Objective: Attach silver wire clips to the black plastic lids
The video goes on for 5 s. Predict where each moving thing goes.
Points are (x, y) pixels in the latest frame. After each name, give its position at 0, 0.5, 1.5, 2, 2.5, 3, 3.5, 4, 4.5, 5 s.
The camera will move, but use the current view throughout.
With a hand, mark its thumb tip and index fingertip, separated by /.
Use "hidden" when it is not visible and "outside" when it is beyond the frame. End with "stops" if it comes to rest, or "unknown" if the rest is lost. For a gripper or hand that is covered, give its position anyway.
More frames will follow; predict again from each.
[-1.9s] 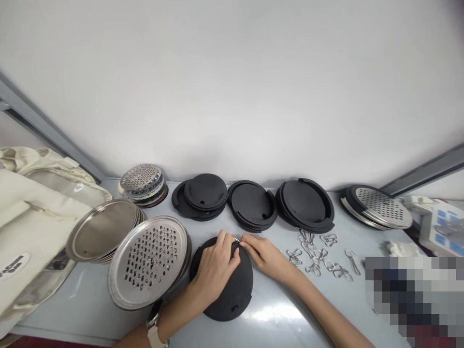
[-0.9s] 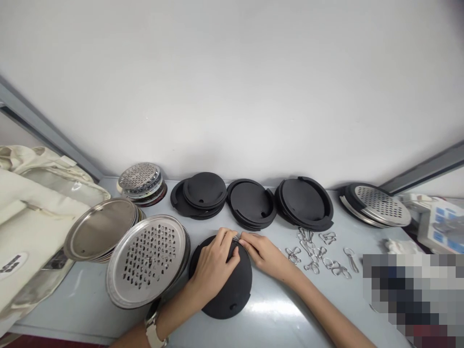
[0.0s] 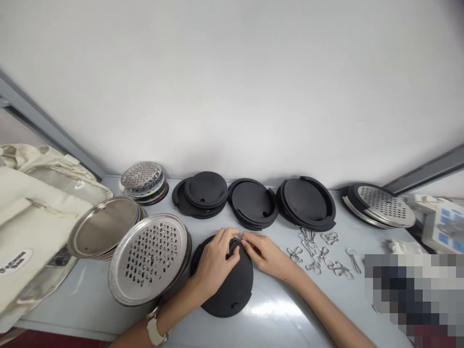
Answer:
left hand: (233, 248)/(239, 237) (233, 248)/(240, 240) (234, 248)/(241, 242) (234, 249)/(241, 242) (234, 249)/(241, 242) (234, 248)/(242, 242) (234, 247)/(242, 241) (231, 244)/(235, 238) (237, 251)/(242, 246) (237, 250)/(244, 244)

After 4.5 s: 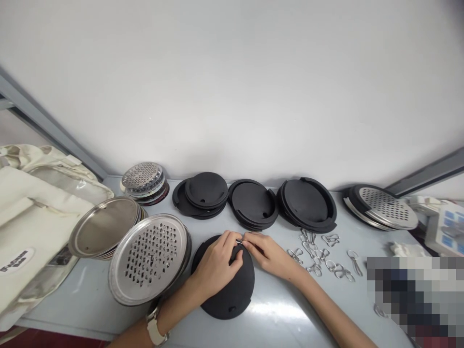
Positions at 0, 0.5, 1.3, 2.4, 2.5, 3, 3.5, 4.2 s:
left hand: (236, 252)/(242, 247) (236, 250)/(244, 245) (236, 251)/(246, 240) (236, 251)/(246, 242) (236, 251)/(245, 242) (236, 250)/(246, 243) (234, 247)/(241, 235) (236, 252)/(243, 243)

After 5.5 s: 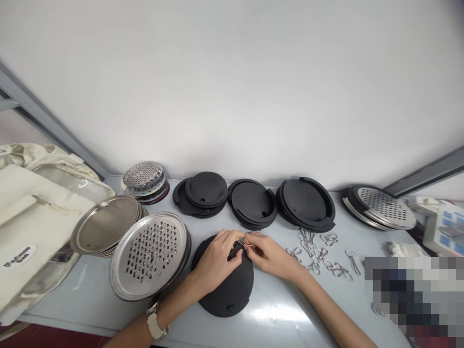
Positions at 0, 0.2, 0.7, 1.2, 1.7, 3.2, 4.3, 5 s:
left hand: (236, 251)/(245, 243) (236, 251)/(245, 243) (236, 251)/(245, 244) (236, 250)/(246, 244) (234, 248)/(244, 241) (236, 248)/(243, 239) (237, 251)/(243, 233) (240, 249)/(245, 237)

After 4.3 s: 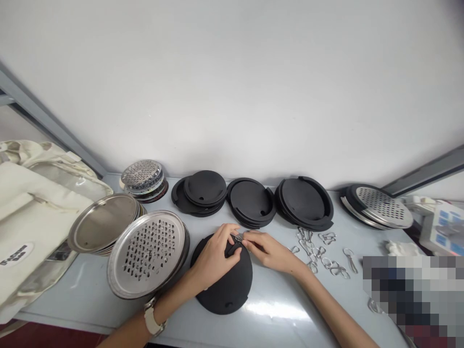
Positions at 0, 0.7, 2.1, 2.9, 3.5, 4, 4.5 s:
right hand: (244, 241)/(253, 252) (245, 244)/(255, 252) (244, 243)/(254, 253) (252, 252)/(256, 253) (246, 246)/(256, 252) stops

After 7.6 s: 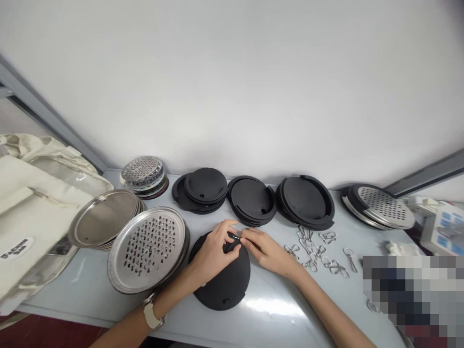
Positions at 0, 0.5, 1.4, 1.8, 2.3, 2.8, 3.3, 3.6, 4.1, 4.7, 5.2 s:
right hand: (243, 239)/(250, 249) (244, 241)/(252, 250) (244, 240)/(252, 251) (245, 239)/(252, 251) (243, 238)/(249, 250) (244, 239)/(251, 251) (246, 246)/(254, 252) stops

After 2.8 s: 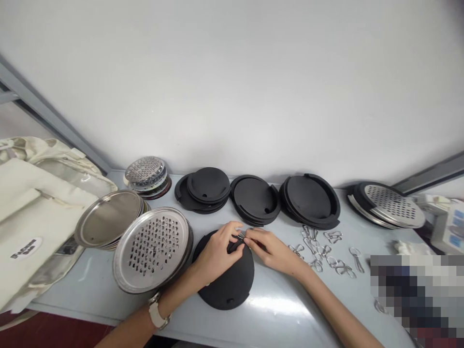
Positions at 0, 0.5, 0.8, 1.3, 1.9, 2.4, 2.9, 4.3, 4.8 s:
right hand: (247, 239)/(255, 251) (250, 245)/(258, 251) (252, 247)/(258, 251) (253, 248)/(259, 250) (253, 247)/(258, 252) (252, 247)/(258, 250) (247, 243)/(256, 251) stops

